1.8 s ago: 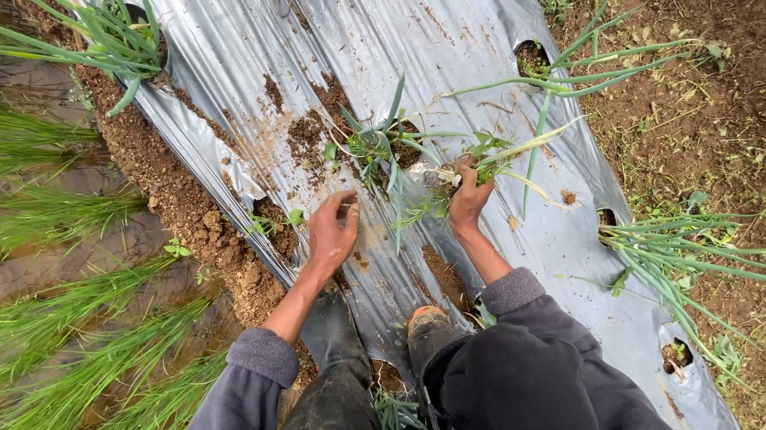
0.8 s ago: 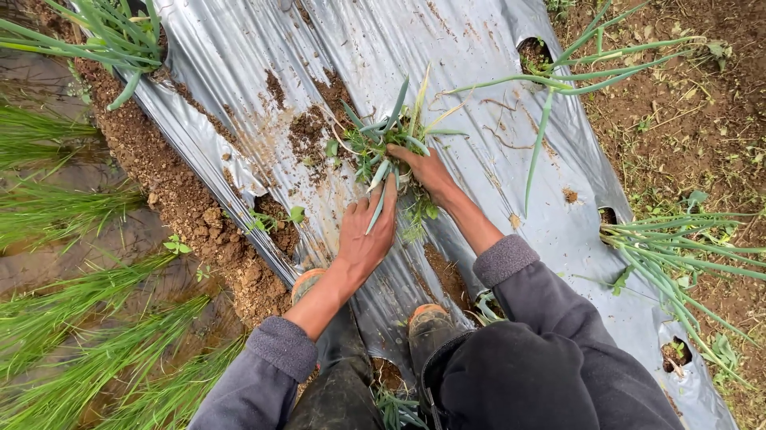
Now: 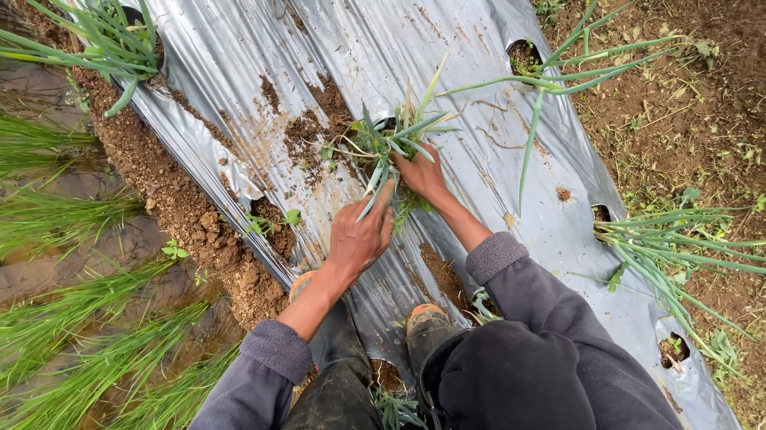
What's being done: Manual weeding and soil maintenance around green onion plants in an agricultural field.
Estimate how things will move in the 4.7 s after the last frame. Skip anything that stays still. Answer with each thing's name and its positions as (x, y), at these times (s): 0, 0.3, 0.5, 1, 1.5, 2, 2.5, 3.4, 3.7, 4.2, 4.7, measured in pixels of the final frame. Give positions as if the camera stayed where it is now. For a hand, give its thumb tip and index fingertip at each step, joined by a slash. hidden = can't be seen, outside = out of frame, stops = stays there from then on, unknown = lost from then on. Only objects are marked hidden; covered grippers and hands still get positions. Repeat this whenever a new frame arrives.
bunch of weeds and dry leaves: (409, 149) (413, 144) (413, 148) (419, 148) (453, 154) (439, 158) (420, 139) (415, 150) (453, 152) (440, 169) (431, 169)
left hand: (389, 211)/(393, 181) (371, 175)/(352, 155) (401, 171)/(368, 146) (362, 159)/(361, 148) (362, 163)/(355, 157) (357, 175)/(355, 162) (358, 175)/(355, 164) (349, 170)/(345, 159) (288, 174)/(263, 143) (370, 169)/(374, 147) (365, 170)/(363, 164)
right hand: (390, 151)/(403, 155) (396, 155)/(405, 169) (395, 159)/(411, 152) (405, 160)/(414, 153) (446, 146)/(452, 152) (414, 152)/(421, 157) (397, 141)/(423, 142) (396, 146)/(407, 164) (453, 152)/(469, 166) (412, 172)/(437, 169) (409, 164)/(408, 161)

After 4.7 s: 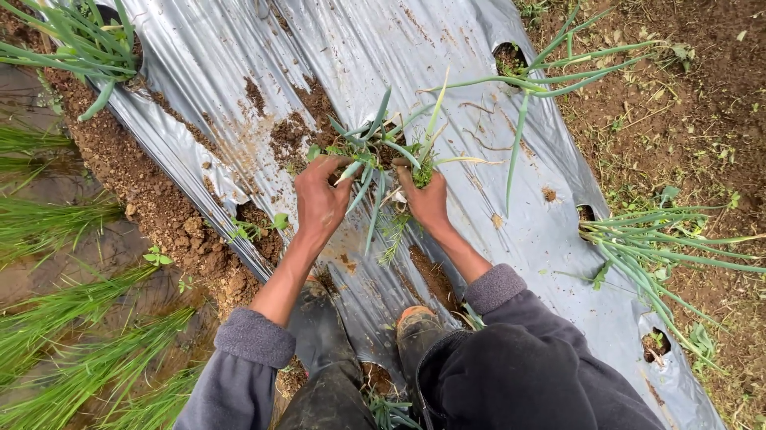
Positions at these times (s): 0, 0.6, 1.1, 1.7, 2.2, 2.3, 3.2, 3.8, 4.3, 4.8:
bunch of weeds and dry leaves: (420, 172) (421, 171) (421, 175) (418, 176) (393, 150) (392, 150) (437, 148) (435, 153) (428, 157) (438, 149)
left hand: (353, 174)/(352, 167) (286, 157)/(289, 145) (359, 168)/(363, 159) (362, 152)/(367, 151) (343, 112)/(351, 119) (295, 116)/(303, 117) (344, 133)/(356, 132) (354, 145)/(360, 149) (372, 147)/(371, 150) (363, 152)/(364, 150)
right hand: (398, 167)/(397, 164) (402, 175)/(402, 174) (399, 176)/(410, 189) (391, 179)/(391, 178) (376, 151)/(390, 171) (375, 152)/(387, 168) (406, 138)/(419, 154) (411, 154)/(427, 168) (404, 157)/(420, 169) (403, 155)/(433, 155)

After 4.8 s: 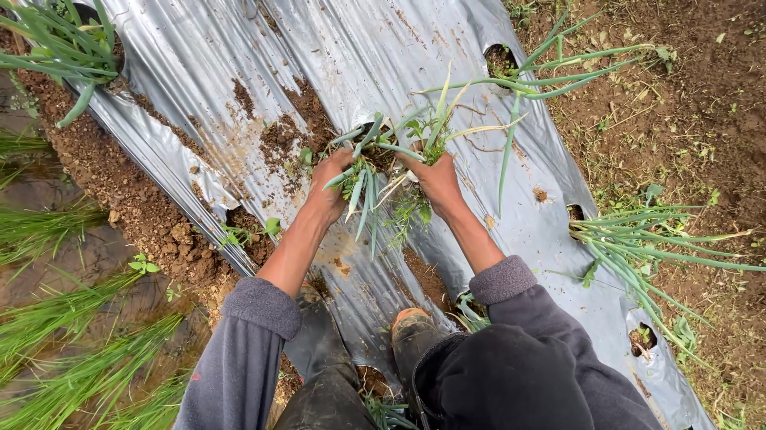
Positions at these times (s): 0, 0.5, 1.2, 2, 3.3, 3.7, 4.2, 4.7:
bunch of weeds and dry leaves: (430, 150) (411, 108) (381, 126) (386, 134) (381, 134) (379, 133) (502, 163) (430, 197)
white withered onion leaf piece: hidden hidden hidden hidden hidden (291, 145) (232, 185) hidden
left hand: (354, 155)/(355, 152) (354, 153)/(355, 155) (355, 151)/(351, 153) (346, 149)/(349, 147) (327, 168)/(327, 179) (281, 161)/(291, 164) (213, 194)/(231, 200) (337, 182)/(327, 170)
right hand: (394, 157)/(424, 156) (388, 114)/(395, 104) (369, 143)/(386, 137) (361, 142)/(381, 148) (360, 134)/(391, 149) (358, 134)/(390, 145) (488, 146)/(516, 169) (413, 194)/(428, 212)

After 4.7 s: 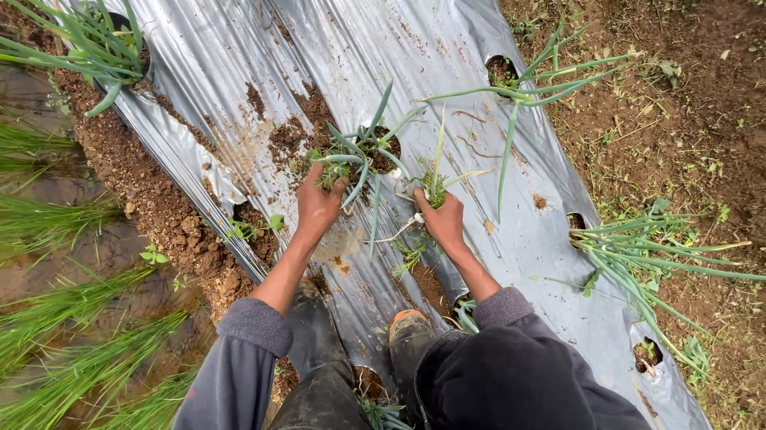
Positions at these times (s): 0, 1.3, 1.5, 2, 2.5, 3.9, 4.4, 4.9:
bunch of weeds and dry leaves: (431, 197) (437, 201) (436, 201) (396, 166) (395, 156) (570, 210) (645, 124) (577, 79)
left hand: (340, 178)/(332, 166) (346, 179)/(346, 178) (357, 178)/(351, 172) (335, 231)/(326, 228) (337, 251)/(337, 249) (457, 257)/(463, 236) (438, 253)/(439, 235) (381, 228)/(386, 222)
right hand: (414, 194)/(429, 212) (422, 203)/(431, 217) (422, 202)/(432, 216) (371, 154)/(374, 157) (390, 173)/(402, 156) (568, 186)/(557, 206) (642, 156)/(648, 139) (467, 204)/(467, 190)

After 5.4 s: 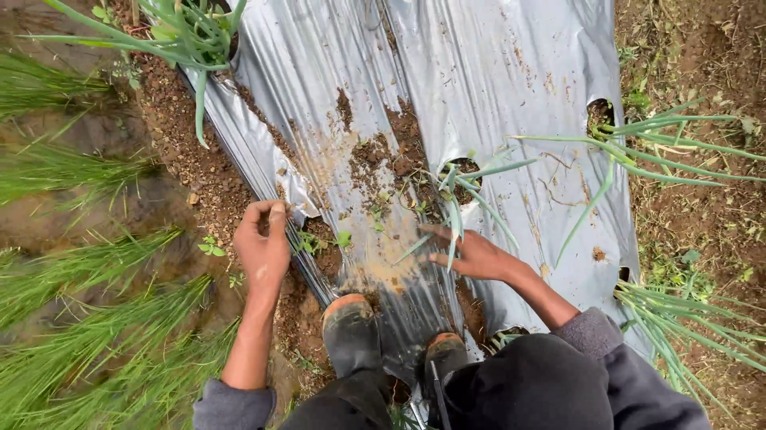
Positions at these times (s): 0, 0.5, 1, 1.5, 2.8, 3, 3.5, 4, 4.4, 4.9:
left hand: (274, 210)/(281, 206) (252, 240)/(232, 216) (216, 157)/(187, 141) outside (209, 134)/(201, 143) (187, 65)/(170, 80) (249, 94)/(246, 19) (256, 86)/(237, 36) (218, 43)/(224, 55) (231, 116)/(231, 123)
right hand: (425, 257)/(419, 232) (465, 269)/(472, 254) (391, 183)/(431, 183) (311, 93)/(341, 98) (218, 8)/(229, 37) (201, 17)/(218, 24) outside (266, 42)/(264, 34) (263, 46)/(259, 49) (248, 59)/(237, 36)

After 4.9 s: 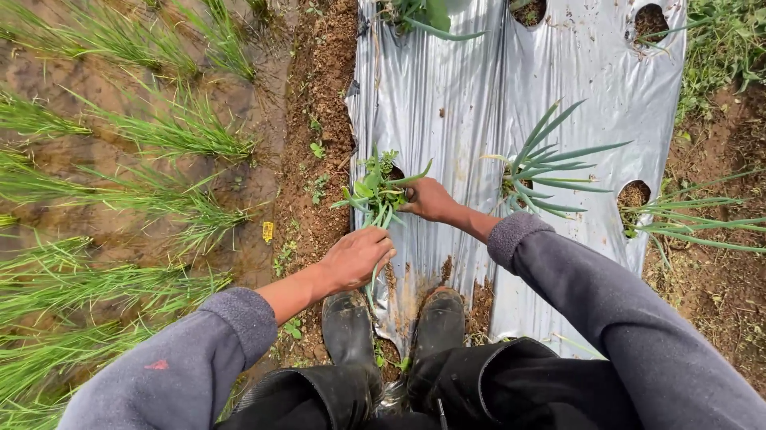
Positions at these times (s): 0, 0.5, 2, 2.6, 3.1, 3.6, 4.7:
left hand: (389, 257)/(382, 258) (388, 256)/(383, 253) (379, 204)/(378, 190) (379, 212)/(363, 181) (375, 221)/(384, 185) (375, 221)/(382, 180) (367, 221)/(391, 195)
right hand: (397, 210)/(395, 192) (383, 198)/(384, 193) (388, 197)/(392, 203) (439, 178)/(430, 174) (385, 181)/(375, 151) (402, 182)/(400, 176) (415, 171)/(408, 177)

